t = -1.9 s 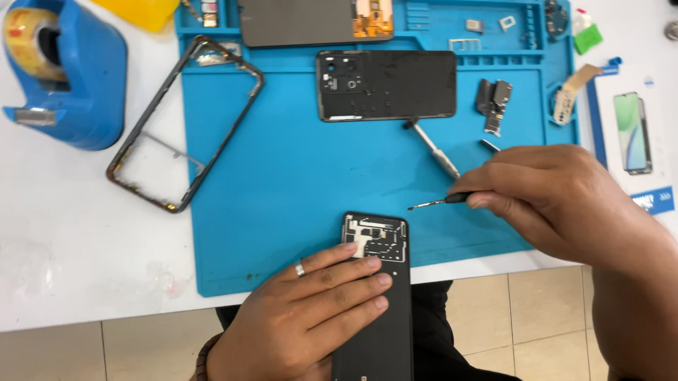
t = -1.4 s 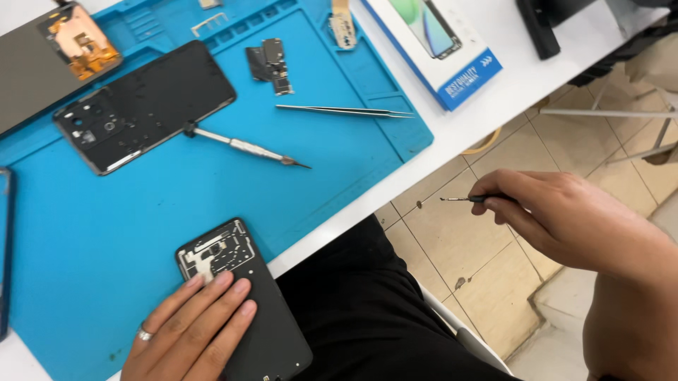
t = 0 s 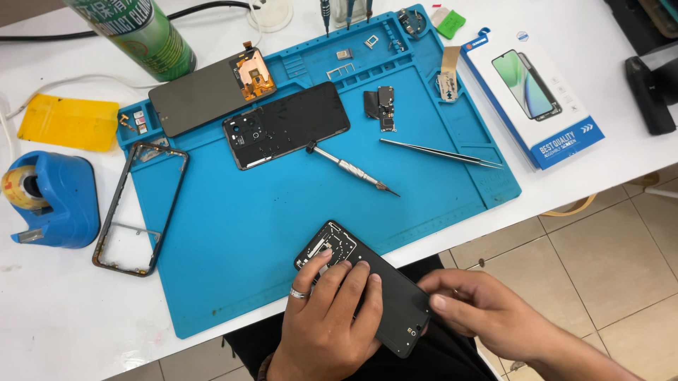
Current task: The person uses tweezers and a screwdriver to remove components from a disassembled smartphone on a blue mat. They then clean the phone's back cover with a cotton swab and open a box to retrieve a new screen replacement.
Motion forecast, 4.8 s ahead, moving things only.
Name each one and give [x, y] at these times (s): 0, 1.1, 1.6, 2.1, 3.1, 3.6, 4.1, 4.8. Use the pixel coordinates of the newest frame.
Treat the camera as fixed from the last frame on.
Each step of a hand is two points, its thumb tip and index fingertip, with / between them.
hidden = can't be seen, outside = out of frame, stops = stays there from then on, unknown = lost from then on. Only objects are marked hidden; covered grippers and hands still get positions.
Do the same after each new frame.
black phone chassis with silver pattern: [363, 289] [297, 260] [297, 260] [299, 261] [298, 265] [300, 264] [296, 265] [282, 264]
black screwdriver with red cap: hidden [390, 214] [387, 223] [384, 222] [376, 218] [372, 219] [350, 223] [296, 235]
left hand: [373, 303]/[376, 285] [306, 267]/[310, 263] [331, 281]/[312, 263] [312, 276]/[314, 263] [308, 270]/[314, 265] [312, 276]/[315, 269] [314, 275]/[312, 268] [294, 272]/[300, 265]
right hand: [431, 300]/[413, 309] [391, 227]/[378, 206] [388, 229]/[377, 216] [386, 228]/[376, 216] [383, 223]/[370, 214] [380, 224]/[365, 216] [356, 232]/[343, 219] [303, 241]/[291, 230]

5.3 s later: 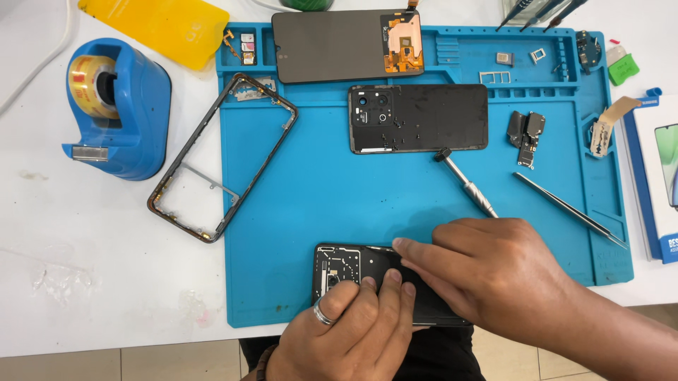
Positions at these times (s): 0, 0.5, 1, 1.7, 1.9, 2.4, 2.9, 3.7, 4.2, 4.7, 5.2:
black phone chassis with silver pattern: [392, 285] [389, 285] [382, 280] [384, 285] [387, 288] [389, 291] [390, 296] [410, 290] [409, 294] [425, 357] [406, 344]
black screwdriver with red cap: [405, 254] [376, 250] [361, 248] [339, 224] [342, 227] [340, 217] [316, 251] [618, 380] [485, 306] [544, 308] [505, 265]
left hand: [407, 304]/[410, 290] [406, 309]/[406, 291] [401, 305]/[401, 289] [406, 296]/[400, 296] [402, 299]/[399, 295] [406, 310]/[403, 298] [408, 316]/[404, 297] [437, 327]/[421, 296] [415, 330]/[407, 281] outside/[312, 287] outside/[376, 314]
right hand: [412, 263]/[401, 245] [383, 261]/[372, 243] [371, 254]/[360, 238] [344, 228]/[335, 222] [342, 236]/[333, 225] [335, 239]/[321, 222] [326, 239]/[324, 246] [562, 377]/[557, 340] [439, 330]/[448, 245] [500, 365]/[463, 260] [495, 279]/[481, 251]

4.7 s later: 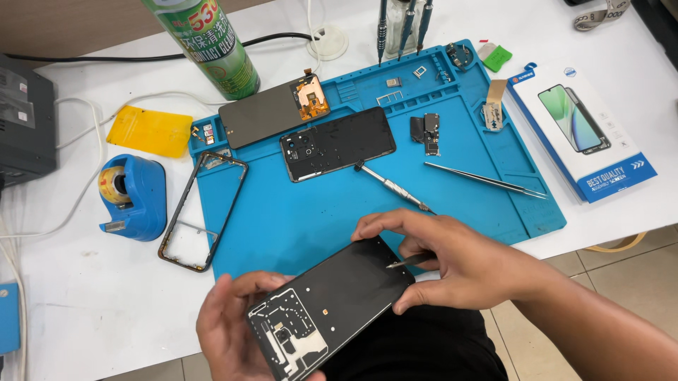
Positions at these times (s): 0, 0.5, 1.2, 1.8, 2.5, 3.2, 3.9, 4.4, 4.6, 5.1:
black phone chassis with silver pattern: [331, 309] [328, 307] [343, 310] [350, 311] [355, 319] [353, 316] [330, 303] [279, 284] [273, 272] [267, 263]
black screwdriver with red cap: [422, 257] [413, 237] [382, 249] [377, 251] [381, 259] [374, 255] [362, 245] [367, 242] [367, 239] [360, 238]
left hand: [323, 377]/[239, 273] [370, 339]/[301, 289] [293, 325]/[320, 288] [326, 345]/[325, 303] [321, 334]/[324, 311] [314, 334]/[324, 309] [295, 318]/[313, 286] [285, 306]/[230, 249] [270, 293]/[213, 243] [260, 280]/[218, 236]
right hand: [391, 306]/[360, 238] [406, 250]/[394, 232] [386, 250]/[376, 244] [387, 256]/[371, 244] [388, 267]/[377, 256] [383, 262]/[370, 253] [383, 250]/[357, 240] [376, 245]/[351, 239] [381, 235]/[350, 237] [366, 236]/[337, 237]

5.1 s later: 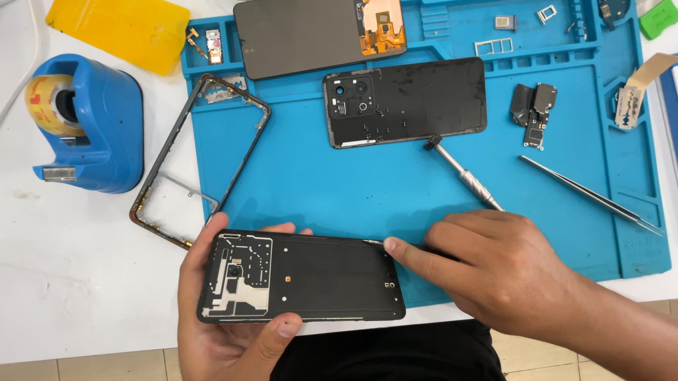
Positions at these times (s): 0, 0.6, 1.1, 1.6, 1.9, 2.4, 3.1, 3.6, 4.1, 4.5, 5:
black phone chassis with silver pattern: [301, 276] [295, 282] [300, 286] [303, 292] [304, 302] outside outside outside outside outside outside
black screwdriver with red cap: [426, 250] [384, 241] [387, 242] [406, 248] [362, 224] [444, 294] [631, 358] outside [546, 328] [496, 354] [435, 335]
left hand: [296, 314]/[226, 217] [289, 322]/[224, 218] [287, 328]/[228, 221] [294, 337]/[224, 226] [295, 362]/[218, 239] outside/[223, 380] outside outside outside outside outside
right hand: [433, 248]/[393, 242] [395, 241]/[347, 240] [406, 248]/[361, 244] [426, 248]/[373, 248] [375, 244]/[355, 228] [438, 324]/[434, 328] [593, 371]/[588, 327] outside [549, 361]/[527, 338] outside outside

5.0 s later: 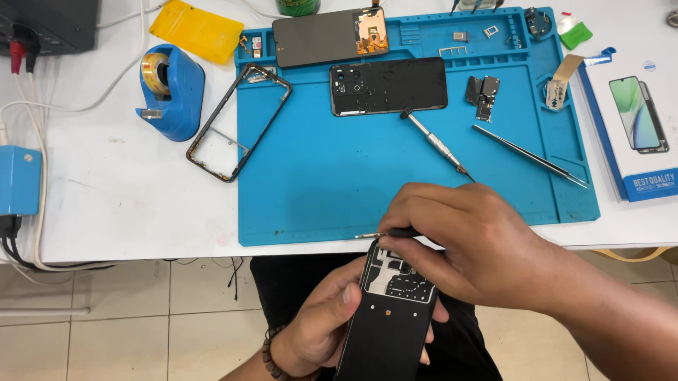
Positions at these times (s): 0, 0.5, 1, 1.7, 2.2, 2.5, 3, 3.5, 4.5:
black phone chassis with silver pattern: [387, 320] [341, 297] [341, 268] [359, 225] [340, 157] [365, 168] [369, 176] [349, 192] [416, 275]
black screwdriver with red cap: [400, 232] [473, 160] [415, 176] stops
white and blue toothbrush: hidden hidden hidden hidden hidden hidden [630, 315] [642, 317] [482, 223]
white desk drawer: hidden hidden hidden [658, 252] [664, 307] [650, 322] stops
left hand: [357, 284]/[420, 273] [316, 244]/[395, 259] [305, 227]/[365, 220] [362, 212]/[397, 220] [340, 184]/[354, 190] [362, 201]/[378, 192] [366, 200]/[386, 199] [353, 200]/[373, 200] [390, 236]/[431, 204]
right hand: [383, 241]/[387, 236] [441, 170]/[440, 143] [500, 178]/[509, 160] [656, 259]/[663, 245] outside/[670, 302] [667, 303]/[660, 288] [661, 321]/[628, 306] [668, 328]/[638, 318] [493, 228]/[494, 217]

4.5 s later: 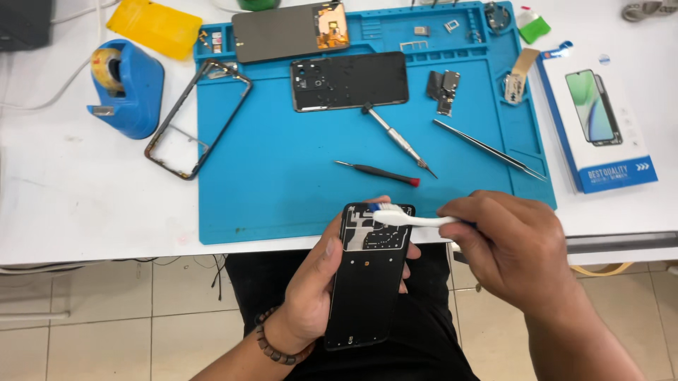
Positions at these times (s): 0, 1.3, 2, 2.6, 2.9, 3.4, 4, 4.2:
black phone chassis with silver pattern: [368, 275] [287, 226] [220, 205] [268, 235] [279, 246] [253, 224] [262, 204] [264, 196]
white and blue toothbrush: [436, 221] [366, 219] [336, 313] [315, 268] [297, 221] [585, 262] [582, 256] hidden
white desk drawer: [593, 250] [593, 250] [593, 250] [593, 250] [593, 250] [593, 250] [608, 260] [599, 263]
left hand: [338, 236]/[387, 202] [215, 234]/[239, 158] [143, 230]/[163, 141] [203, 265]/[226, 174] [228, 263]/[243, 192] [200, 202]/[248, 154] [224, 165]/[263, 153] [233, 155]/[270, 153]
right hand: [446, 226]/[448, 215] [369, 238]/[375, 228] [350, 309]/[349, 296] [322, 278]/[328, 262] [306, 240]/[319, 227] [593, 262]/[593, 254] [611, 262]/[589, 252] [614, 265]/[583, 256]

